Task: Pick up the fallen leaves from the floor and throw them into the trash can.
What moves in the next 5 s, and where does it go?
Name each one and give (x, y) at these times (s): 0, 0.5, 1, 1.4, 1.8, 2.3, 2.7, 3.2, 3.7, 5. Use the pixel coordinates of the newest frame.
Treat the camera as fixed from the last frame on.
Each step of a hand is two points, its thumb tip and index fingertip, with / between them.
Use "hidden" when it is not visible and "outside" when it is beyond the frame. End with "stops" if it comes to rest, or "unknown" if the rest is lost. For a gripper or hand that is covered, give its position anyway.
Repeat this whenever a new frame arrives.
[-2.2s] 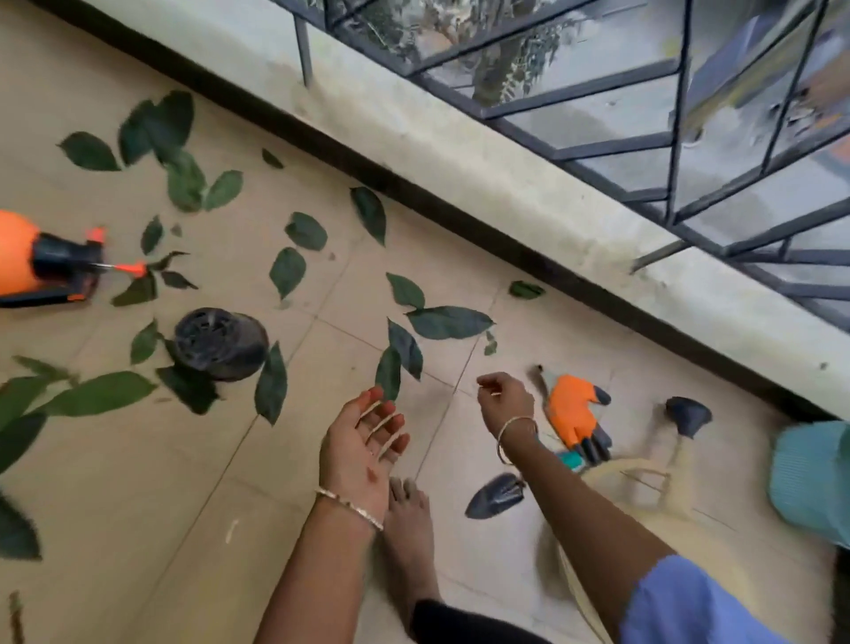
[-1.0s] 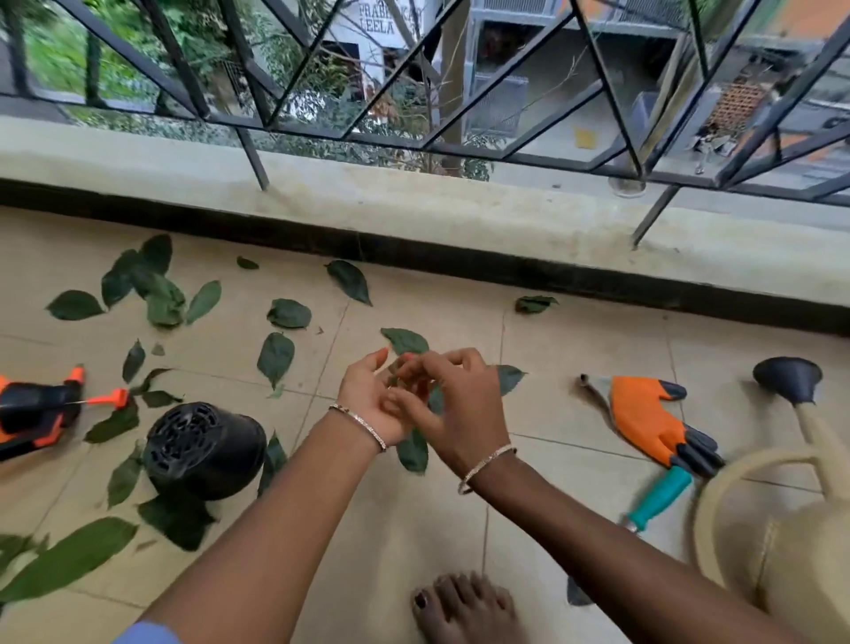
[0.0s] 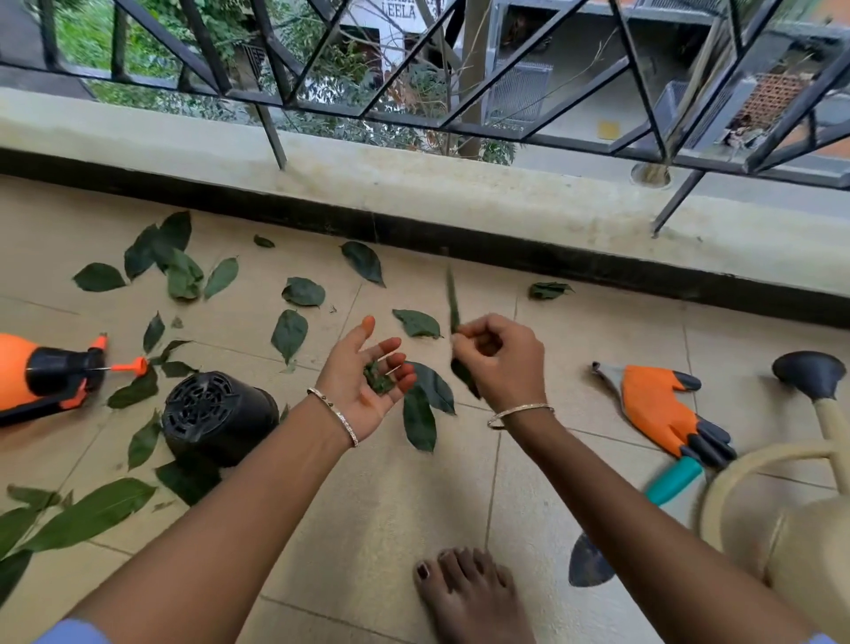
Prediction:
bunch of green leaves: hidden hidden (332, 386) (358, 381) (329, 391) (323, 406) (316, 387) (307, 389) (356, 375) (355, 385)
large pointed leaf: (457, 332) (356, 382) hidden hidden hidden hidden hidden hidden hidden hidden
dark oval leaf: (418, 420) (418, 420) (401, 358) hidden hidden hidden hidden hidden hidden hidden
dark blue-green leaf: (433, 386) (433, 386) (430, 384) (428, 383) (425, 381) (416, 323) hidden hidden hidden hidden
small green leaf: (417, 323) (417, 323) (417, 323) (417, 323) (417, 323) (417, 323) (417, 323) (417, 336) (351, 332) hidden
curled dark leaf: (549, 289) (549, 289) (549, 289) (549, 289) (549, 289) (549, 289) (549, 289) (549, 289) (549, 289) (391, 314)
left hand: (376, 319)/(403, 344) (356, 339)/(367, 352) (360, 344)/(341, 357) (393, 338)/(383, 356) (341, 360)/(350, 357) (346, 325)/(358, 361) (321, 341)/(321, 366) (324, 331)/(321, 364) (386, 317)/(387, 338) (365, 299)/(391, 336)
right hand: (458, 338)/(457, 333) (434, 382)/(446, 384) (404, 390)/(412, 386) (359, 394)/(356, 390) (435, 398)/(436, 364) (411, 359)/(407, 345) (410, 336)/(403, 336) (425, 346)/(421, 344) (374, 362)/(378, 353) (396, 331)/(396, 323)

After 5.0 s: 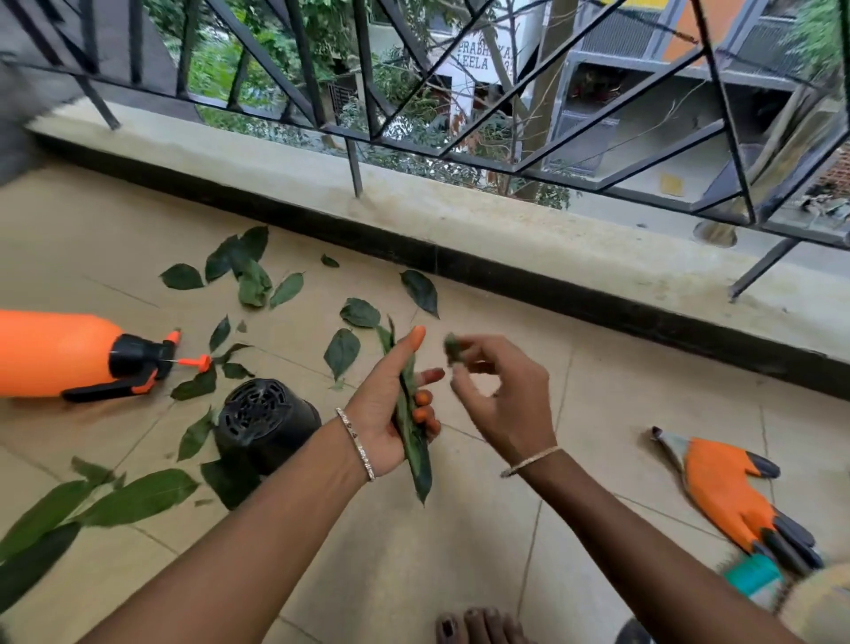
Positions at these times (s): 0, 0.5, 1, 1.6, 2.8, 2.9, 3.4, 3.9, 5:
bunch of green leaves: (409, 414) (290, 389) (187, 413) (121, 443) (103, 432) (107, 432) (114, 444) (116, 451) (127, 457)
rounded green leaf: (360, 313) (360, 313) (360, 313) (360, 313) (349, 333) (351, 341) (354, 376) (366, 380) hidden
left hand: (433, 330)/(449, 370) (289, 335)/(326, 336) (196, 378)/(187, 380) (140, 400)/(109, 404) (123, 398)/(109, 394) (120, 396)/(132, 375) (137, 405)/(110, 406) (139, 411)/(123, 406) (149, 417)/(149, 401)
right hand: (457, 365)/(457, 358) (381, 358)/(369, 359) (346, 368)/(350, 366) (331, 383)/(315, 344) (347, 338)/(357, 333) (345, 345)/(357, 349) (328, 386)/(338, 376) (375, 387)/(369, 379) (364, 383)/(369, 377)

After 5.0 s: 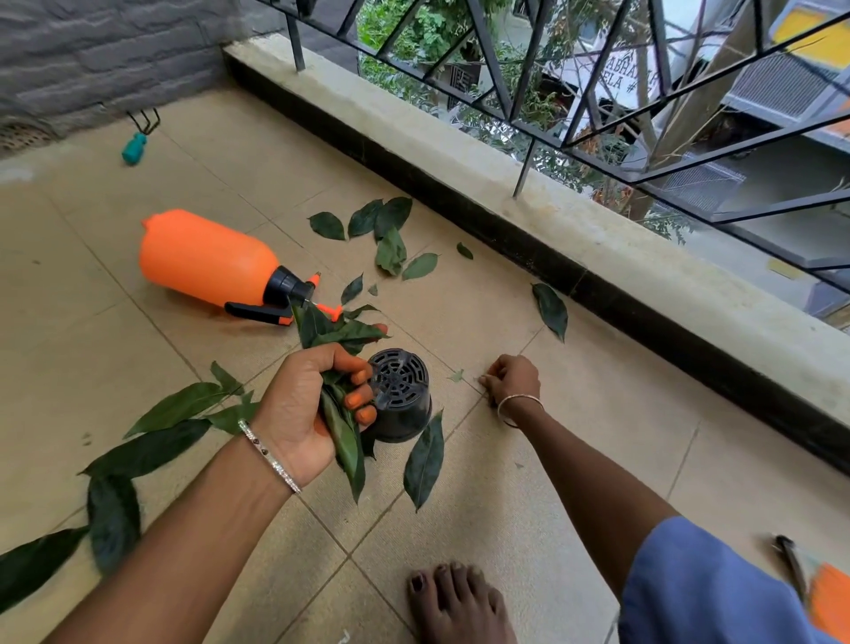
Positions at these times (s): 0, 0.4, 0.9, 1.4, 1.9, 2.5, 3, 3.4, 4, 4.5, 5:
bunch of green leaves: (337, 398) (337, 400) (331, 406) (363, 400) (455, 356) outside hidden hidden hidden hidden hidden
rounded green leaf: hidden hidden hidden (519, 389) (632, 353) hidden hidden hidden hidden hidden hidden
left hand: (363, 368)/(364, 353) (363, 369)/(354, 358) (359, 375)/(360, 366) (397, 373)/(383, 370) (488, 327)/(498, 306) unknown
right hand: (480, 382)/(487, 378) (477, 372)/(476, 363) (452, 380)/(460, 381) (507, 382)/(506, 379) (608, 319)/(605, 326) unknown

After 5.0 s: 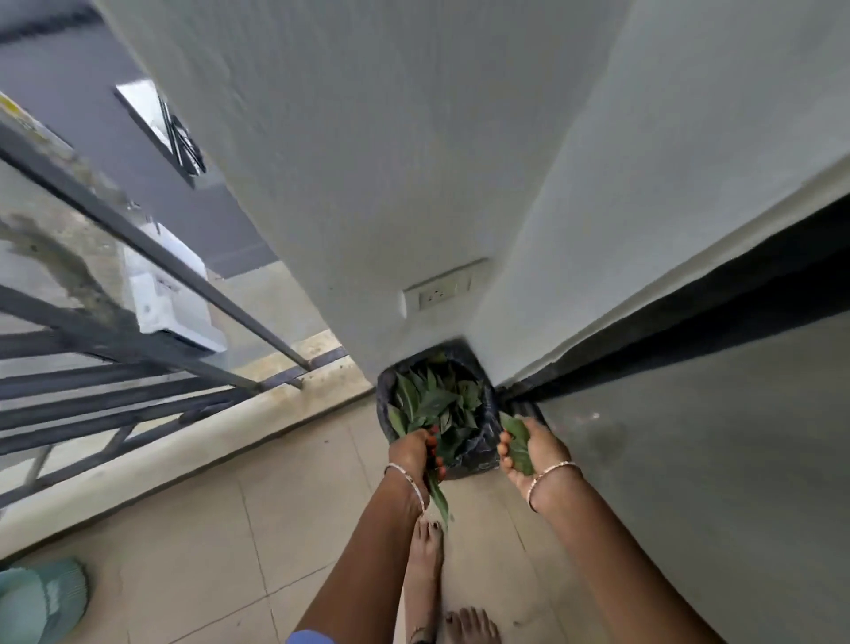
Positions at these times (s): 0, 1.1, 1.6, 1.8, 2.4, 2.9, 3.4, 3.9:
bunch of green leaves: (428, 458) (430, 408) (430, 408) (430, 408) (430, 408) hidden hidden hidden
left hand: (429, 450)/(440, 437) (391, 430)/(400, 425) (369, 497)/(381, 482) (308, 604)/(326, 580) unknown
right hand: (515, 422)/(509, 431) (431, 417)/(435, 395) (442, 478)/(426, 474) (397, 565)/(373, 565) unknown

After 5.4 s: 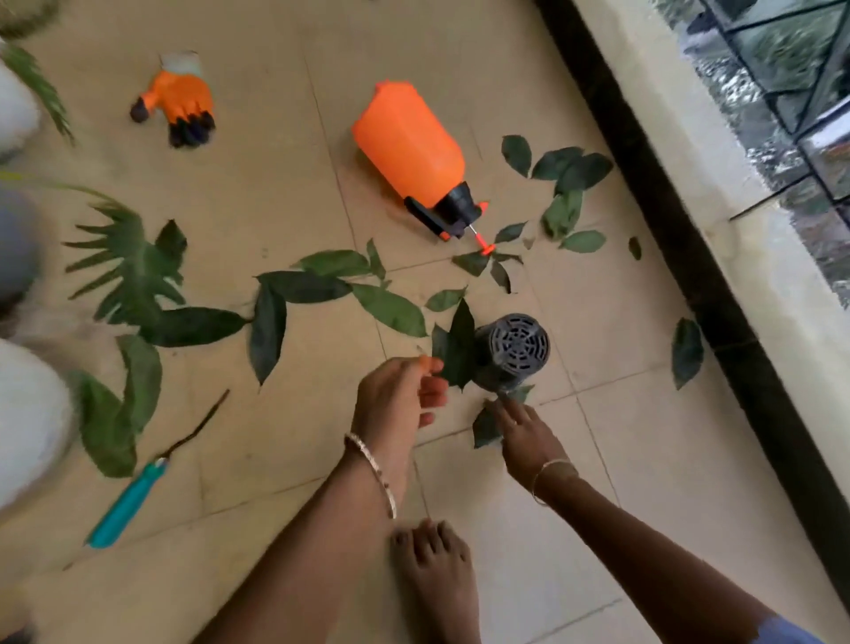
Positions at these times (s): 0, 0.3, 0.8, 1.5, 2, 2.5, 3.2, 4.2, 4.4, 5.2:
dark pointed leaf: (491, 421) (490, 426) (499, 309) (350, 362) (363, 393) hidden hidden hidden hidden hidden
wide dark leaf: (460, 343) (460, 343) (460, 343) (460, 343) (386, 313) hidden hidden hidden hidden hidden
dark green leaf: (442, 352) (442, 352) (442, 352) (442, 352) (439, 358) (435, 363) (331, 321) hidden hidden hidden
handful of green leaves: hidden hidden hidden hidden hidden (322, 353) (311, 377) (252, 383) (271, 381) (297, 347)
long light green leaf: (389, 309) (389, 309) (389, 309) (389, 309) (389, 309) (389, 309) hidden (376, 311) (337, 312) hidden
left hand: (425, 364)/(442, 370) (440, 292)/(458, 300) (463, 284)/(469, 307) (350, 289)/(375, 308) (419, 305)/(402, 325) (340, 317)/(362, 318) (335, 297)/(364, 331) (267, 318)/(287, 342) (290, 293)/(309, 330) (299, 281)/(312, 306)
right hand: (510, 439)/(492, 397) (507, 422)/(498, 403) (497, 340)/(499, 345) (442, 403)/(453, 375) (405, 389)/(397, 360) (430, 392)/(439, 349) (345, 350)/(323, 319) (395, 324)/(391, 319) (350, 331)/(349, 324) (445, 312)/(440, 287)

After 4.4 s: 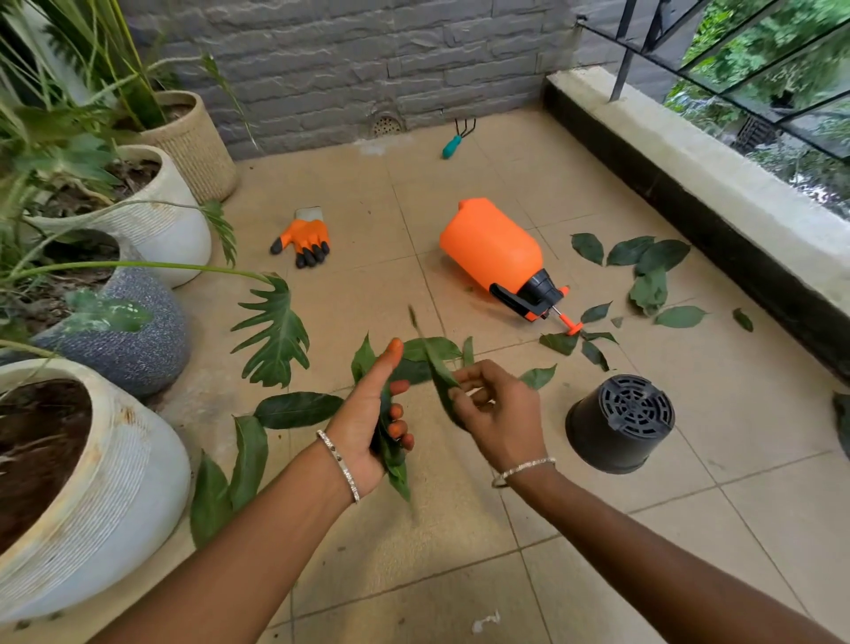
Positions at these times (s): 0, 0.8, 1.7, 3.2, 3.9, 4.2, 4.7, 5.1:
handful of green leaves: (385, 432) (408, 400) (379, 422) (349, 435) (267, 512) (282, 501) (228, 492) (162, 516)
long dark leaf: (364, 401) (364, 401) (364, 401) (364, 401) (364, 401) (319, 403) hidden hidden
long dark oval leaf: (297, 409) (297, 409) (297, 409) (297, 409) (297, 409) (297, 409) (297, 409) (277, 411)
left hand: (408, 341)/(419, 383) (411, 337)/(423, 358) (384, 352)/(403, 379) (346, 367)/(352, 403) (274, 425)/(273, 466) (277, 387)/(301, 434) (219, 439)/(242, 442) (181, 443)/(195, 462)
right hand: (455, 390)/(455, 381) (541, 388)/(531, 364) (375, 423)/(365, 410) (358, 440)/(335, 429) (359, 415)/(374, 414) (333, 414)/(333, 405) (322, 423)/(324, 415) (300, 418)/(296, 389)

